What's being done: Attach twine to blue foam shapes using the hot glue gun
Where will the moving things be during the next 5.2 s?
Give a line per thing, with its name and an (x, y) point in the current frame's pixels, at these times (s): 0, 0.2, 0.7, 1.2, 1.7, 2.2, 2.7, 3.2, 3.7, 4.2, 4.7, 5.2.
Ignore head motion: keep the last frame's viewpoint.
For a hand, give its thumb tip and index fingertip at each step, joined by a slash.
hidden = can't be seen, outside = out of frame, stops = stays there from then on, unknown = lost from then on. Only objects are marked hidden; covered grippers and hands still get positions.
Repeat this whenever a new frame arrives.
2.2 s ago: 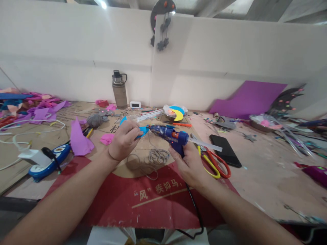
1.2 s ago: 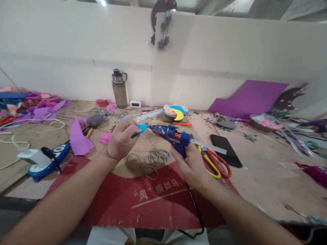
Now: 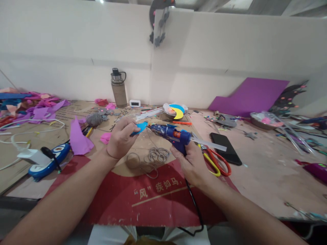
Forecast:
blue foam crescent: (139, 129) (140, 129) (143, 130) (134, 128) (137, 128) (139, 136) stops
left hand: (140, 130)/(139, 132) (140, 130)/(140, 132) (141, 134)/(141, 136) (141, 125)/(137, 127) (144, 126)/(139, 126) (147, 125)/(138, 125) (146, 124)/(139, 125) (145, 123)/(141, 123) stops
right hand: (171, 147)/(168, 134) (173, 145)/(170, 134) (173, 145)/(169, 133) (173, 143)/(171, 132) (170, 144)/(169, 135) (169, 145)/(168, 135) (167, 148)/(166, 138) (168, 148)/(167, 134) (170, 145)/(169, 140) (171, 143)/(168, 138) (171, 143)/(171, 141) (171, 144)/(170, 142)

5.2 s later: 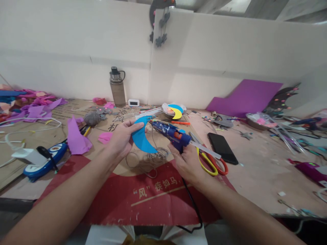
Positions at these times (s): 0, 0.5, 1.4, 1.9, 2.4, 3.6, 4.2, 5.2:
blue hot glue gun: (173, 133) (174, 133) (175, 133) (174, 134) (175, 135) (183, 131) (176, 133) (175, 138)
blue foam crescent: (139, 137) (140, 137) (141, 137) (138, 136) (138, 135) (130, 126) (143, 126) (143, 125)
left hand: (146, 123)/(142, 124) (147, 124)/(143, 124) (147, 125)/(142, 126) (145, 123)/(139, 123) (144, 123)/(139, 124) (138, 124)/(138, 125) (139, 130)/(143, 130) (140, 129)/(142, 130)
right hand: (170, 144)/(169, 142) (170, 143)/(168, 141) (171, 143)/(170, 140) (171, 145)/(169, 136) (172, 145)/(170, 138) (176, 142)/(174, 139) (172, 145)/(170, 138) (172, 151)/(169, 140)

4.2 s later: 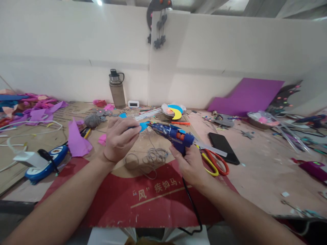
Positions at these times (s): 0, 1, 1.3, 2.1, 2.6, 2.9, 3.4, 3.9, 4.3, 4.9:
blue hot glue gun: (175, 134) (174, 139) (169, 143) (175, 128) (170, 133) (171, 133) (175, 133) stops
blue foam crescent: (141, 127) (141, 127) (142, 127) (128, 127) (137, 134) (139, 137) (136, 136) (137, 138) (138, 141) (137, 141)
left hand: (138, 131)/(142, 132) (139, 130)/(141, 132) (138, 130)/(140, 132) (132, 120)/(128, 119) (142, 125)/(136, 124) (145, 127)/(138, 125) (142, 129)/(136, 127) (147, 134)/(144, 131) (150, 132)/(146, 131) (150, 133)/(144, 130)
right hand: (171, 146)/(169, 139) (171, 152)/(168, 141) (170, 154)/(165, 145) (173, 136)/(174, 134) (169, 130)/(173, 133) (150, 129)/(154, 124) (151, 132)/(148, 135) (154, 125)/(153, 127) (155, 125)/(156, 126) (156, 126)/(157, 128)

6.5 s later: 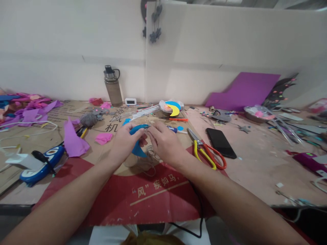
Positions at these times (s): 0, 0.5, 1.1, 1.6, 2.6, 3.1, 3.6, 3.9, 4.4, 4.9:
blue foam crescent: (135, 140) (137, 137) (138, 141) (140, 140) (147, 130) (143, 135) (141, 140) (139, 142) (141, 141) (140, 137)
left hand: (147, 129)/(142, 132) (150, 132)/(148, 133) (148, 130)/(146, 131) (149, 134)/(151, 131) (138, 123)/(137, 125) (143, 122)/(150, 128) (151, 128)/(150, 131) (149, 126)/(145, 130) (152, 132)/(149, 139) (151, 132)/(150, 132)
right hand: (150, 134)/(147, 137) (156, 126)/(155, 129) (151, 130)/(152, 135) (156, 125)/(154, 135) (166, 117)/(162, 125) (161, 122)/(159, 130) (154, 128)/(150, 136) (154, 139)/(149, 139) (158, 127)/(155, 129) (158, 125)/(158, 128)

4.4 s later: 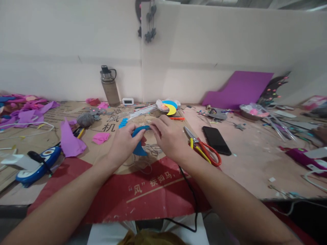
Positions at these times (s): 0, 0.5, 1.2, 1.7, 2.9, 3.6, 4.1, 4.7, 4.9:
blue foam crescent: (137, 140) (136, 136) (135, 143) (136, 142) (129, 133) (131, 146) (132, 145) (132, 142) (134, 143)
left hand: (147, 131)/(144, 137) (146, 131)/(146, 131) (144, 127)/(141, 131) (147, 132)/(145, 137) (138, 131)/(139, 132) (144, 129)/(141, 131) (144, 130)/(141, 131) (143, 127)/(138, 132) (144, 130)/(140, 136)
right hand: (153, 126)/(151, 128) (153, 124)/(153, 126) (148, 136)/(144, 139) (154, 125)/(153, 129) (148, 132)/(146, 131) (151, 128)/(151, 134) (150, 127)/(152, 135) (149, 137)/(146, 137) (151, 131)/(149, 132)

